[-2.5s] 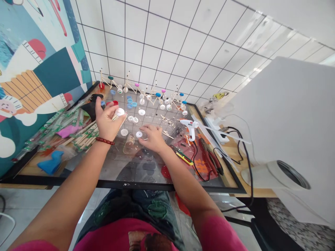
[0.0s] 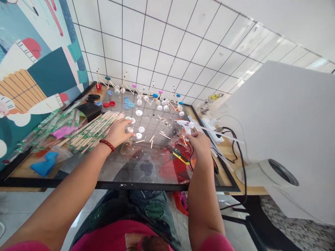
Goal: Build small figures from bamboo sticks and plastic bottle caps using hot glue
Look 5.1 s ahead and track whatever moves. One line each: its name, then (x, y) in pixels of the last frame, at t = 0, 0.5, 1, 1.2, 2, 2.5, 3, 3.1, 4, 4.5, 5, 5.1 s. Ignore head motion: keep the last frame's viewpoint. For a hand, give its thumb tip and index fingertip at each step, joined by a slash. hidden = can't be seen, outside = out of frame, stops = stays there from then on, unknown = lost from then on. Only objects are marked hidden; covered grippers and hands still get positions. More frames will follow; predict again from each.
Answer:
white hot glue gun: (186, 125) (186, 125) (186, 123) (187, 124) (188, 120) (177, 122) (167, 126) (167, 126) (172, 123) stops
white bottle cap with pinkish print: (129, 130) (132, 129) (132, 129) (132, 129) (132, 129) (132, 129) (132, 129) (133, 129) (134, 129) (143, 139) (132, 129) (133, 128)
white bottle cap with hole: (139, 136) (139, 136) (139, 136) (139, 135) (112, 109) (131, 122) (137, 122) (136, 121) (140, 144) stops
left hand: (133, 132)/(133, 124) (128, 123)/(130, 122) (139, 138)/(137, 133) (139, 137)/(136, 135) (110, 99)/(116, 108) (135, 129)/(131, 120) (141, 125)/(137, 120) (139, 122)/(137, 121) (135, 133)/(135, 126) (144, 144)/(144, 128) (133, 133)/(132, 122) (135, 132)/(135, 120)
right hand: (185, 134)/(188, 138) (179, 129)/(185, 128) (180, 129)/(183, 128) (180, 129)/(183, 128) (183, 125)/(184, 121) (173, 126)/(173, 122) (160, 132)/(157, 127) (160, 132)/(157, 128) (163, 129)/(161, 129) (165, 128)/(162, 128) stops

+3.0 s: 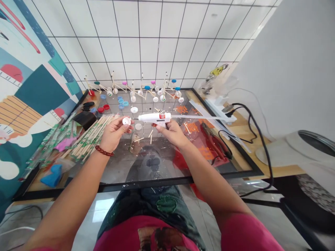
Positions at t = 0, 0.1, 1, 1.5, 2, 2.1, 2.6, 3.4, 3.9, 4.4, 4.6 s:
white hot glue gun: (155, 119) (155, 119) (161, 115) (160, 115) (162, 114) (162, 113) (167, 111) (163, 115) (155, 122) (153, 123) (157, 119)
white bottle cap with pinkish print: (129, 129) (129, 129) (130, 128) (138, 137) (128, 129) stops
white bottle cap with hole: (127, 121) (126, 120) (135, 143) stops
plain white bottle cap: (138, 126) (138, 126) (138, 126) (138, 126) (138, 126) (138, 126) (140, 115) (133, 121) (133, 121) (131, 123) (130, 119)
left hand: (131, 123)/(129, 119) (129, 121)/(129, 120) (132, 133)/(131, 125) (140, 142)/(140, 125) (130, 133)/(128, 122) (132, 131)/(130, 119) (142, 119)/(143, 116) (139, 124)/(133, 118) (138, 124)/(134, 117) (138, 125)/(136, 119) (134, 122)/(130, 115)
right hand: (153, 127)/(152, 122) (153, 127)/(151, 122) (156, 122)/(157, 123) (157, 122)/(157, 121) (157, 121)/(158, 122) (158, 120)/(159, 122) (162, 116)/(162, 117) (159, 122)/(158, 119) (153, 128)/(152, 125) (151, 130)/(150, 126) (154, 126)/(153, 123)

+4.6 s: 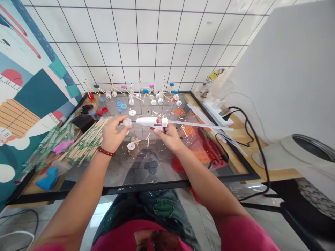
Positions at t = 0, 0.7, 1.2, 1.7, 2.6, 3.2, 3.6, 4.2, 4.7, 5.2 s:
white hot glue gun: (153, 123) (165, 114) (159, 118) (150, 126) (151, 124) (147, 128) (147, 128) (148, 127) (148, 128) (165, 114)
white bottle cap with hole: (131, 146) (131, 146) (129, 141) (130, 127) (116, 120) (123, 121) (122, 121) (122, 122) (122, 122) (102, 114)
plain white bottle cap: (127, 122) (137, 136) stops
left hand: (131, 125)/(128, 118) (138, 138)/(140, 128) (133, 144)/(129, 139) (135, 130)/(130, 124) (112, 110)/(121, 121) (122, 115)/(126, 123) (122, 115)/(125, 123) (122, 115)/(124, 122) (126, 119)/(123, 122) (106, 112)/(103, 118)
right hand: (151, 129)/(150, 126) (160, 120)/(160, 121) (155, 125)/(155, 123) (148, 133)/(146, 129) (147, 132)/(149, 130) (144, 134)/(146, 130) (144, 134)/(145, 131) (145, 134)/(146, 130) (144, 134)/(145, 131) (161, 120)/(161, 117)

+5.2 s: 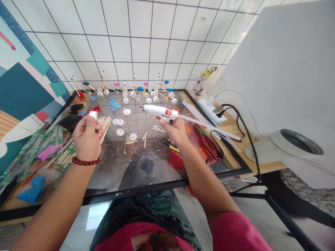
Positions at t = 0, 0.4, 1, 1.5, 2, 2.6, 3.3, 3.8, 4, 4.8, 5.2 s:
white hot glue gun: (162, 112) (181, 112) (185, 113) stops
white bottle cap with hole: (93, 115) (98, 118) (100, 121) (103, 123) (117, 126) (133, 120) (127, 126) (129, 127) stops
left hand: (98, 111)/(95, 119) (100, 117)/(96, 117) (99, 118)/(100, 121) (101, 119)/(103, 122) (115, 126)/(115, 122) (125, 131)/(123, 129) (122, 126)/(117, 127) (122, 126)/(117, 128) (121, 126)/(117, 129) (120, 129)/(119, 131) (122, 129)/(120, 132)
right hand: (157, 119)/(157, 115) (179, 118)/(180, 115) (183, 122)/(189, 118) (132, 140)/(130, 140) (118, 135)/(117, 119) (130, 125)/(129, 117) (125, 131)/(124, 122) (124, 134)/(124, 124) stops

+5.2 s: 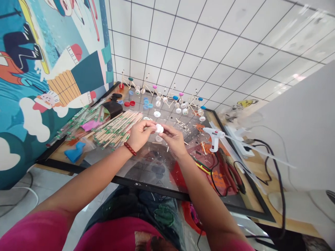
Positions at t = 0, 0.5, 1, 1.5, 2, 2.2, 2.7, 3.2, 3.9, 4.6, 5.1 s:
left hand: (156, 127)/(155, 129) (160, 125)/(152, 128) (159, 126)/(153, 128) (163, 127)/(156, 130) (163, 128)/(155, 131) (162, 128)/(155, 129) (163, 138)/(161, 127) (165, 134)/(162, 131) (161, 126)/(156, 134) (158, 132)/(158, 132) (159, 133)/(156, 133)
right hand: (157, 134)/(158, 125) (157, 132)/(156, 125) (156, 133)/(155, 125) (156, 133)/(157, 126) (152, 137)/(156, 126) (152, 137)/(155, 128) (156, 134)/(155, 126) (154, 135)/(154, 127) (151, 137)/(152, 127) (155, 135)/(154, 128) (155, 136)/(153, 128)

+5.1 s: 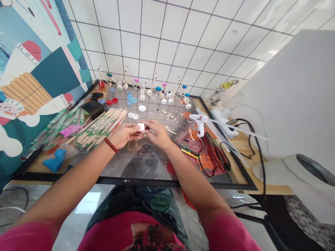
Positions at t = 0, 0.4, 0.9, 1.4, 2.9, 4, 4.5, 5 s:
white bottle cap with pinkish print: (139, 127) (140, 125) (127, 115) (133, 120) (131, 129) (135, 122) (137, 122) (138, 121)
white bottle cap with hole: (143, 127) (144, 125) (151, 121) (150, 122) (148, 121) (147, 121) stops
left hand: (143, 128)/(141, 128) (145, 131)/(142, 121) (133, 115)/(129, 113) (138, 125)/(135, 118) (137, 128)/(137, 122) (141, 124)/(134, 120) (143, 127)/(138, 118) (143, 127)/(138, 117)
right hand: (140, 131)/(137, 124) (141, 130)/(140, 119) (146, 125)/(147, 118) (146, 127)/(145, 120) (146, 126)/(145, 118) (140, 125)/(146, 119) stops

